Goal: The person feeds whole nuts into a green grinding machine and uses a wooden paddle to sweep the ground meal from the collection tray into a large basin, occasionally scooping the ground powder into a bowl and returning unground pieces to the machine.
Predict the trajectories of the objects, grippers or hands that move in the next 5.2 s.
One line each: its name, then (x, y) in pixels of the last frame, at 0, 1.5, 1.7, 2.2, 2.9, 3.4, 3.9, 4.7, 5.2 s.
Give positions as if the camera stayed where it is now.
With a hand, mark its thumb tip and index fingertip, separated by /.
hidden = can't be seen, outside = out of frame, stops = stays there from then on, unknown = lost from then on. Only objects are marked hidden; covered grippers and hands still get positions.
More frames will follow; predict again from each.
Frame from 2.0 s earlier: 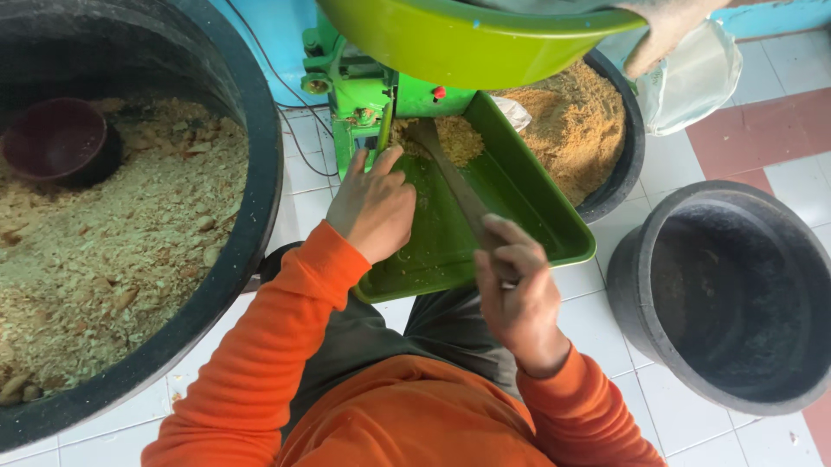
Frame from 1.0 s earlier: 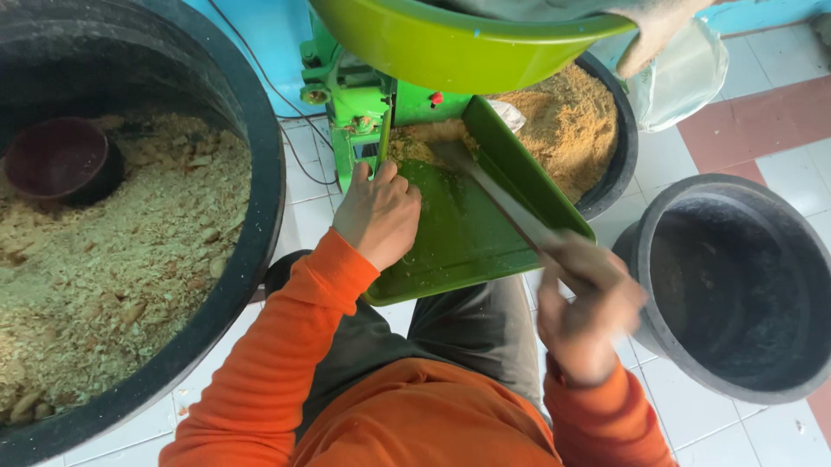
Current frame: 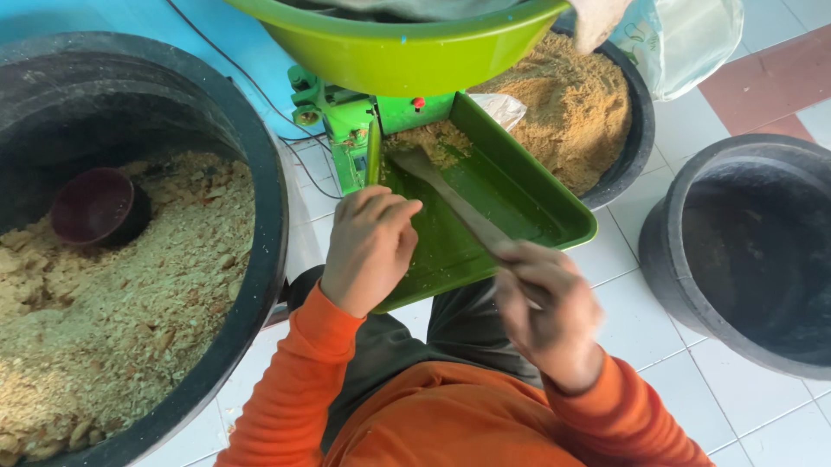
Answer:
wooden paddle: (470, 218) (488, 184) (498, 206) (464, 190) (506, 192) (470, 189) (494, 200) (559, 213) (505, 204)
left hand: (404, 227)/(413, 206) (425, 243)/(433, 220) (427, 239)/(432, 219) (436, 238)/(433, 220) (437, 242)/(431, 221) (442, 244)/(435, 223) (445, 245)/(435, 228) (448, 247)/(441, 223) (450, 242)/(437, 235)
right hand: (496, 263)/(521, 257) (517, 240)/(536, 232) (527, 238)/(552, 236) (491, 242)/(508, 232) (544, 237)/(566, 232) (506, 231)/(509, 222) (548, 260)/(569, 263) (625, 270)/(657, 273) (557, 259)/(574, 259)

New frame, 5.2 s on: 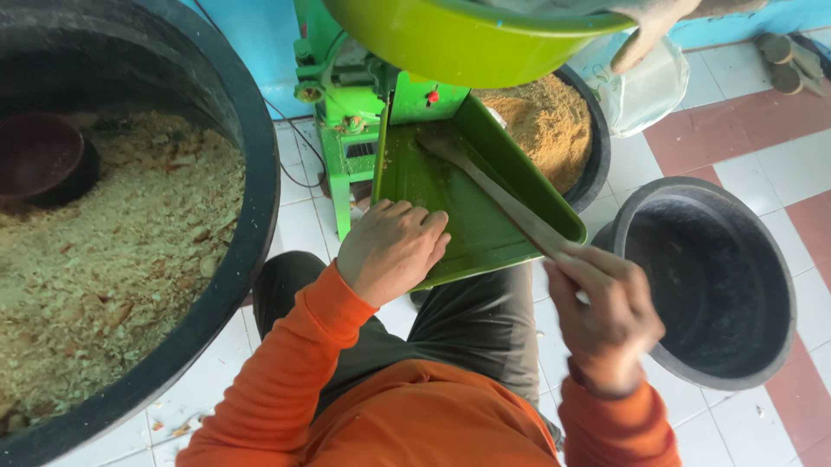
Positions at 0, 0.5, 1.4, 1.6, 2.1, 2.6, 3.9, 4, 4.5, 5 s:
wooden paddle: (506, 205) (498, 193) (490, 240) (464, 195) (489, 245) (514, 213) (553, 236) (551, 218) outside (50, 388)
left hand: (444, 238)/(430, 230) (443, 238)/(428, 233) (450, 238)/(429, 240) (454, 242)/(435, 243) (466, 270)/(433, 268) (466, 275)/(438, 260) (520, 237)/(526, 214) (510, 223)/(522, 191) outside (2, 384)/outside
right hand: (548, 261)/(568, 262) (533, 244)/(547, 244) (536, 287)/(559, 293) (485, 250)/(496, 245) (515, 295)/(537, 297) (563, 272)/(579, 270) (594, 170)/(619, 159) (583, 160)/(607, 144) (550, 148)/(569, 118) (647, 185)/(662, 173)

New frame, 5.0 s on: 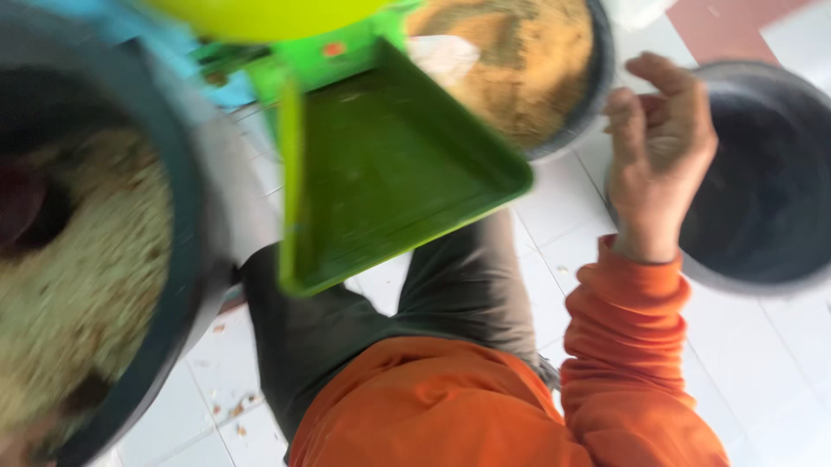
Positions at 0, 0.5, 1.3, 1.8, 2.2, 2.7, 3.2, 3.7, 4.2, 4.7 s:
wooden paddle: (75, 409) (31, 433) outside outside (634, 118) (556, 83) (486, 55) (484, 40) (487, 52) (508, 43)
left hand: (29, 413)/(30, 415) (210, 292)/(160, 296) outside outside (591, 119)/(626, 87) (468, 27)/(468, 29) (465, 55)/(470, 40) (467, 54)/(471, 45) (475, 49)/(474, 48) (473, 43)/(475, 41)
right hand: (618, 98)/(636, 77) (566, 150)/(561, 139) unknown

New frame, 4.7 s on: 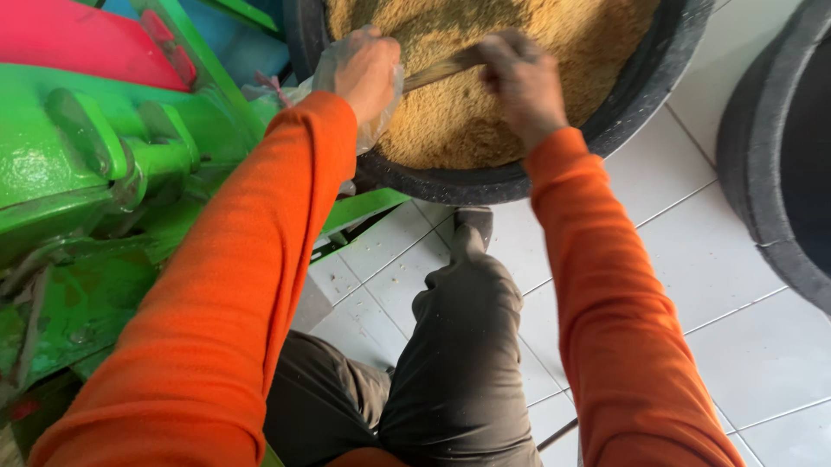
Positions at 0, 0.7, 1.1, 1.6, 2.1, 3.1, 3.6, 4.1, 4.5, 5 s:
wooden paddle: (441, 69) (491, 137) (469, 123) (470, 12) (558, 74) (494, 99) (530, 22) (502, 76) (500, 90) (516, 80)
clear plastic outlet bag: (364, 93) (350, 94) (345, 90) (350, 94) (353, 97) (337, 88) (357, 94) (363, 100) (364, 104) (371, 98)
left hand: (404, 53)/(407, 48) (379, 35)/(378, 14) (379, 22)/(372, 5) (388, 46)/(392, 26) (397, 69)/(415, 54) (400, 70)/(413, 60) (390, 72)/(397, 53) (394, 65)/(393, 77) (406, 53)/(411, 60) (422, 51)/(444, 39)
right hand: outside/(451, 1) (495, 137)/(489, 126) (465, 104)/(456, 94) (497, 8)/(507, 11) (539, 56)/(568, 60) (498, 78)/(493, 73) (535, 7)/(556, 29) (523, 82)/(541, 78) (513, 91)/(524, 77) (605, 21)/(618, 28)

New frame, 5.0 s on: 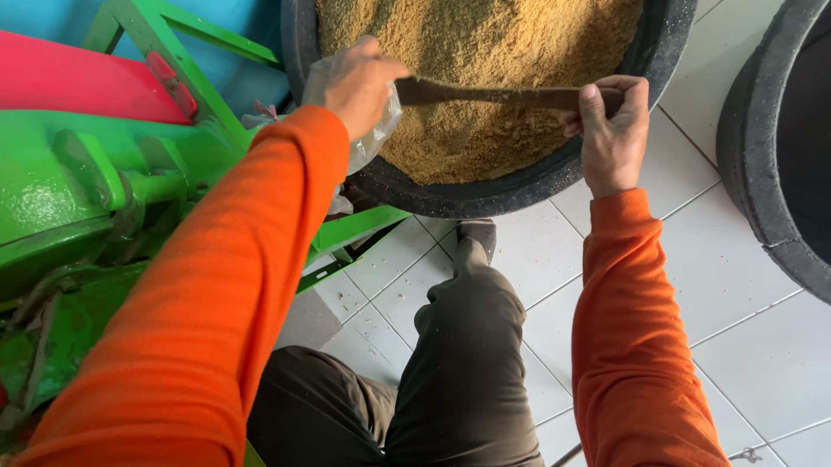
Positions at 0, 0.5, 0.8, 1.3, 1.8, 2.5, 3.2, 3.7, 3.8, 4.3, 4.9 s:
wooden paddle: (500, 95) (427, 106) (449, 98) (496, 82) (480, 136) (462, 224) (471, 208) (494, 353) outside outside outside
clear plastic outlet bag: (364, 119) (363, 125) (346, 113) (362, 111) (349, 109) (333, 166) (333, 166) (333, 166) (333, 166) hidden hidden
left hand: (409, 73)/(430, 60) (429, 81)/(439, 80) (420, 83)/(429, 86) (402, 70)/(413, 65) (434, 97)/(434, 31) outside/(244, 440) outside outside outside outside outside
right hand: (580, 35)/(594, 40) (440, 49)/(443, 69) (318, 130)/(311, 120) (534, 22)/(535, 30) (529, 123)/(529, 94) (583, 165)/(583, 147) (522, 196)/(534, 188) (624, 239)/(614, 228) (718, 313)/(703, 296) outside outside/(287, 434)

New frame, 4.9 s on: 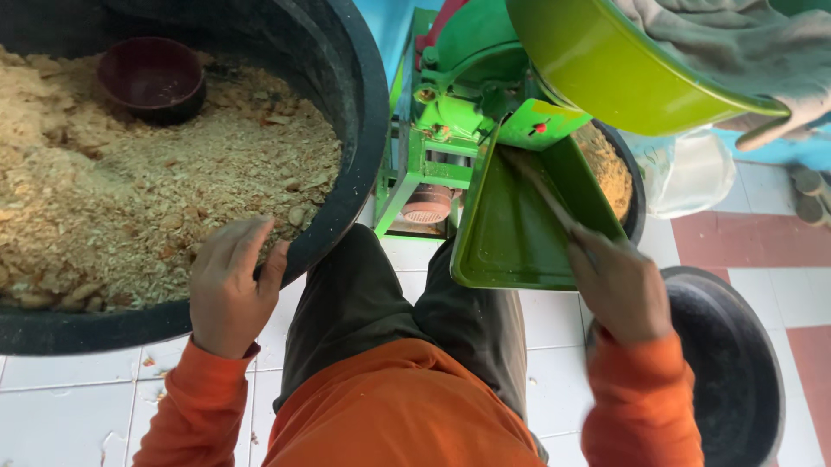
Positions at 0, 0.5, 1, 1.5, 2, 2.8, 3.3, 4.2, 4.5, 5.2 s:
wooden paddle: (552, 204) (547, 196) (541, 195) (586, 236) (570, 186) (449, 92) stops
maroon scoop bowl: (152, 79) (152, 79) (152, 79) (152, 79) (152, 79) (161, 77) (132, 92) (113, 22) (88, 96) (219, 71)
left hand: (282, 243)/(268, 220) (288, 248)/(271, 224) (286, 250)/(269, 224) (286, 251)/(268, 227) (228, 248)/(204, 223) (209, 248)/(167, 239) (230, 263)/(193, 258) (236, 272)/(206, 268) (227, 270)/(200, 267) (208, 265)/(184, 259)
right hand: (574, 247)/(577, 226) (567, 242)/(570, 216) (552, 235)/(556, 207) (644, 321)/(653, 284) (626, 254)/(633, 222) (192, 85)/(222, 80) (161, 81)/(148, 48) (148, 67)/outside (132, 128)/(47, 76) (265, 92)/(198, 54)

